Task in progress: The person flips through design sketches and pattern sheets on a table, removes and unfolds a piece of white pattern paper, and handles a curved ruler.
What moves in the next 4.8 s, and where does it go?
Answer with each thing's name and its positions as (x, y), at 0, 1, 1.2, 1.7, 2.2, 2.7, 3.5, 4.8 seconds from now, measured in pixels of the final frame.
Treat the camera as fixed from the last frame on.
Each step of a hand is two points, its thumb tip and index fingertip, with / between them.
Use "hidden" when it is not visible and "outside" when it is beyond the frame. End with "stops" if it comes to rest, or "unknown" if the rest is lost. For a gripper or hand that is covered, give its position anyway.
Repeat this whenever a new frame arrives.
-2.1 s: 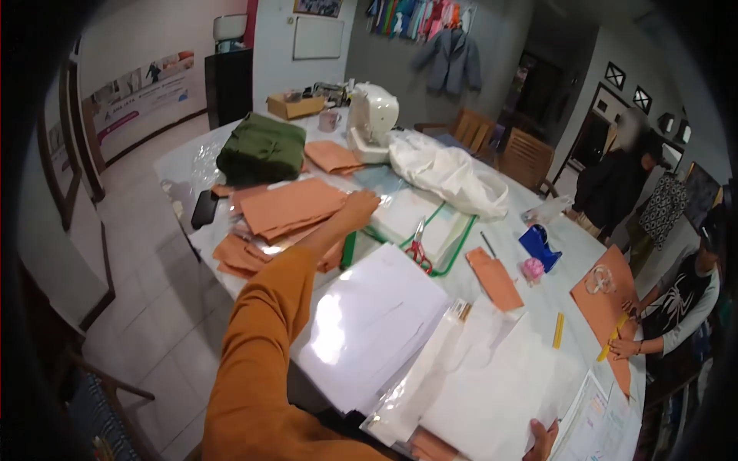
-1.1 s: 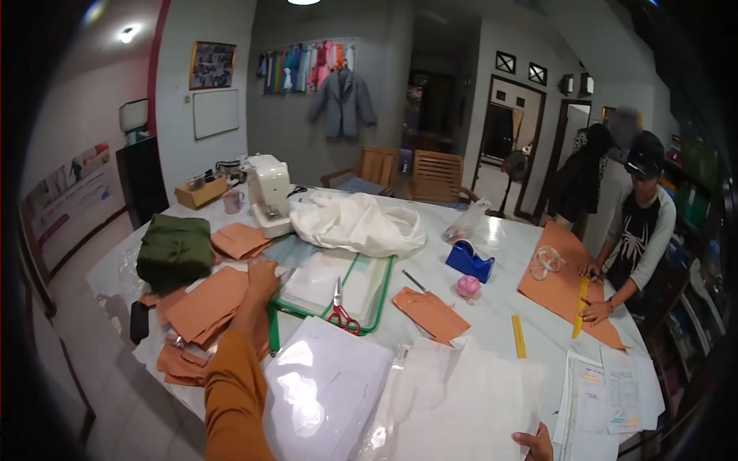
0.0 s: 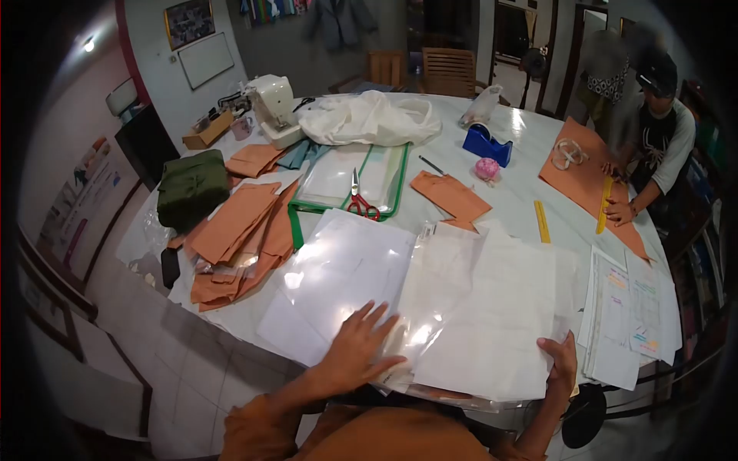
white pattern paper: (494, 313) (530, 326) (542, 322) (483, 323) (475, 323) stops
clear plastic sleeve: (352, 294) (357, 295) (353, 293) (343, 270) stops
left hand: (404, 362)/(398, 320) (436, 362)/(419, 324) (427, 358)/(405, 337) (406, 345)/(393, 327) (377, 328)/(371, 324) (381, 323)/(379, 324) (378, 323)/(379, 304) (386, 324)/(390, 307)
right hand: (542, 341)/(550, 319) (575, 368)/(583, 346) (573, 367)/(582, 347) (543, 363)/(550, 340) (644, 337)/(653, 317) unknown

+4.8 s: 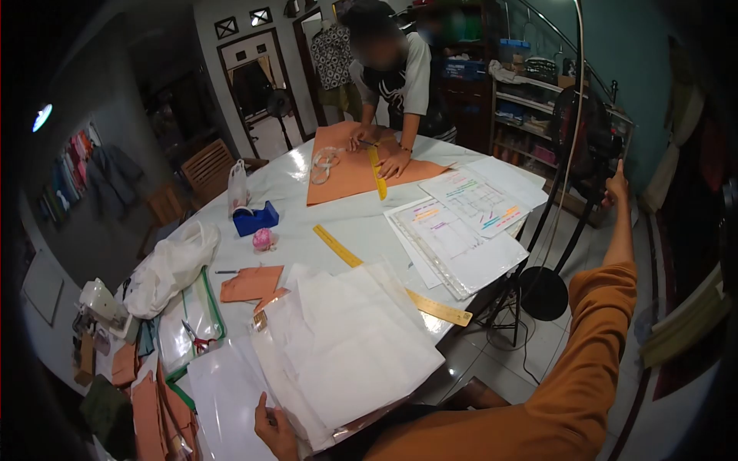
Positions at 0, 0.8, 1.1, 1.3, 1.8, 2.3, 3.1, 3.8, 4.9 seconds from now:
long curved wooden ruler: (347, 254) (347, 254) (347, 254) (347, 254) (347, 254) (347, 254) (347, 254) (347, 254) (360, 166)
left hand: (277, 411)/(268, 398) (273, 408)/(266, 389) (269, 399)/(265, 382) (268, 392)/(265, 378) (269, 396)/(267, 384) (271, 394)/(268, 380) (269, 395)/(266, 379) stops
right hand: (610, 182)/(621, 160) (394, 154)/(392, 153) (350, 193)/(352, 193) (343, 201)/(345, 200) (377, 186)/(379, 181) (379, 191)/(382, 186) (379, 189)/(381, 183) (370, 184)/(376, 182) (312, 109)/(318, 109)

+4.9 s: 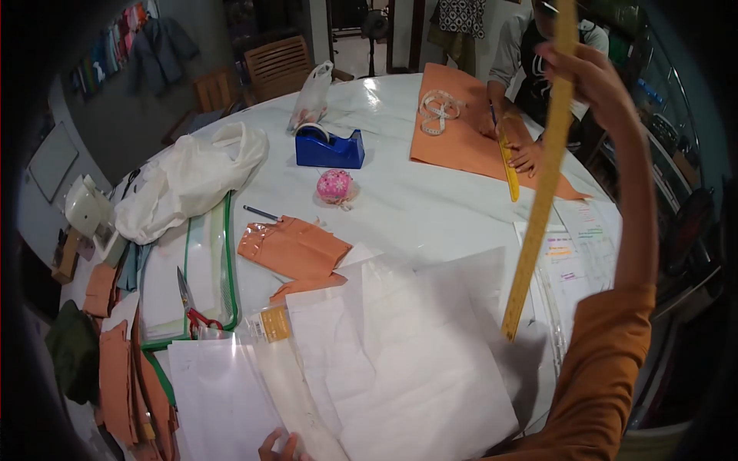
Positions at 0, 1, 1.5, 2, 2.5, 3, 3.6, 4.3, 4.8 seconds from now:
long curved wooden ruler: (550, 167) (599, 224) (572, 188) (549, 169) (617, 284) (531, 332) (509, 342) stops
left hand: (296, 458)/(295, 438) (306, 460)/(298, 440) (306, 460)/(299, 439) (305, 460)/(298, 440) (307, 460)/(298, 440) outside/(302, 447) stops
right hand: (552, 48)/(545, 51) (616, 238)/(612, 232) (576, 194)/(573, 189) (557, 179)/(557, 174) (675, 339)/(676, 327) (592, 374)/(589, 369) (555, 393)/(556, 378) stops

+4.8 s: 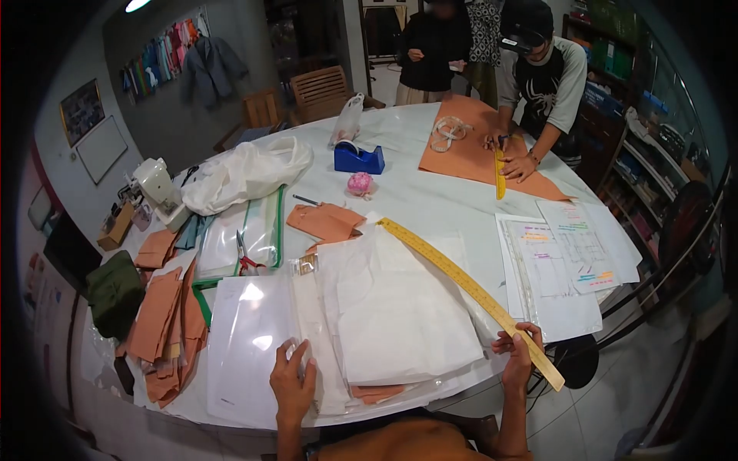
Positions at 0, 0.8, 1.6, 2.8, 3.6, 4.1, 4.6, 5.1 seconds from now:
long curved wooden ruler: (479, 292) (496, 289) (482, 290) (477, 287) (473, 284) (473, 286) (478, 288) (481, 289)

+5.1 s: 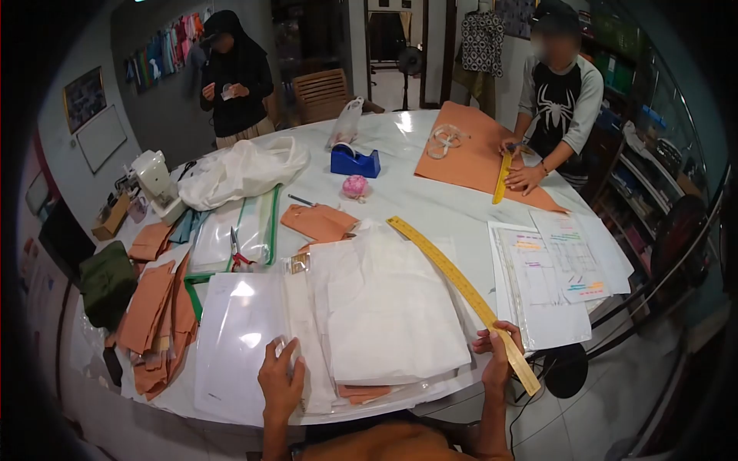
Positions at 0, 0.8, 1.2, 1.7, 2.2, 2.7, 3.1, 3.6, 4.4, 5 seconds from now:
long curved wooden ruler: (470, 294) (473, 294) (472, 294) (473, 294) (519, 269) (507, 243) (506, 213) (517, 245) (477, 282) (512, 410)
right hand: (496, 331)/(496, 324) (495, 332)/(496, 323) (494, 333)/(496, 324) (496, 332)/(498, 322) (520, 294)/(524, 282) (510, 259)/(510, 252) (506, 218)/(506, 215) (523, 275)/(526, 263) (507, 320)/(507, 309) unknown

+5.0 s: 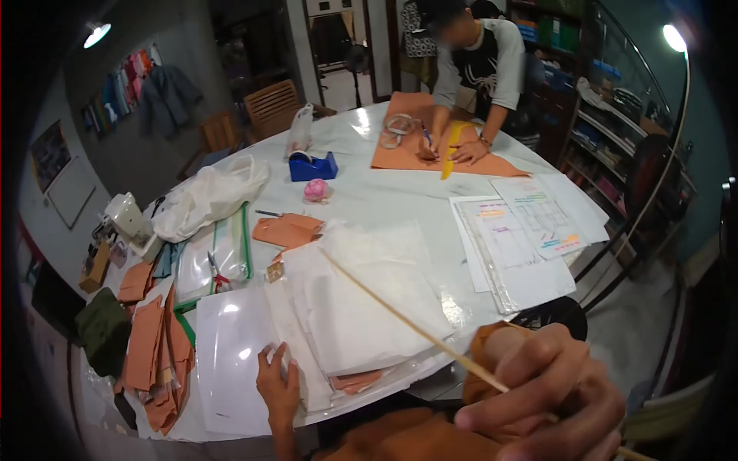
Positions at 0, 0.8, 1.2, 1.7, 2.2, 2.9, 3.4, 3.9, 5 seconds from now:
long curved wooden ruler: (452, 352) (449, 335) (478, 328) (515, 308) (512, 321) (506, 321) (533, 295) (513, 293) (384, 160)
right hand: outside outside outside outside/(602, 381) (581, 456)/(636, 415) outside/(645, 445) unknown

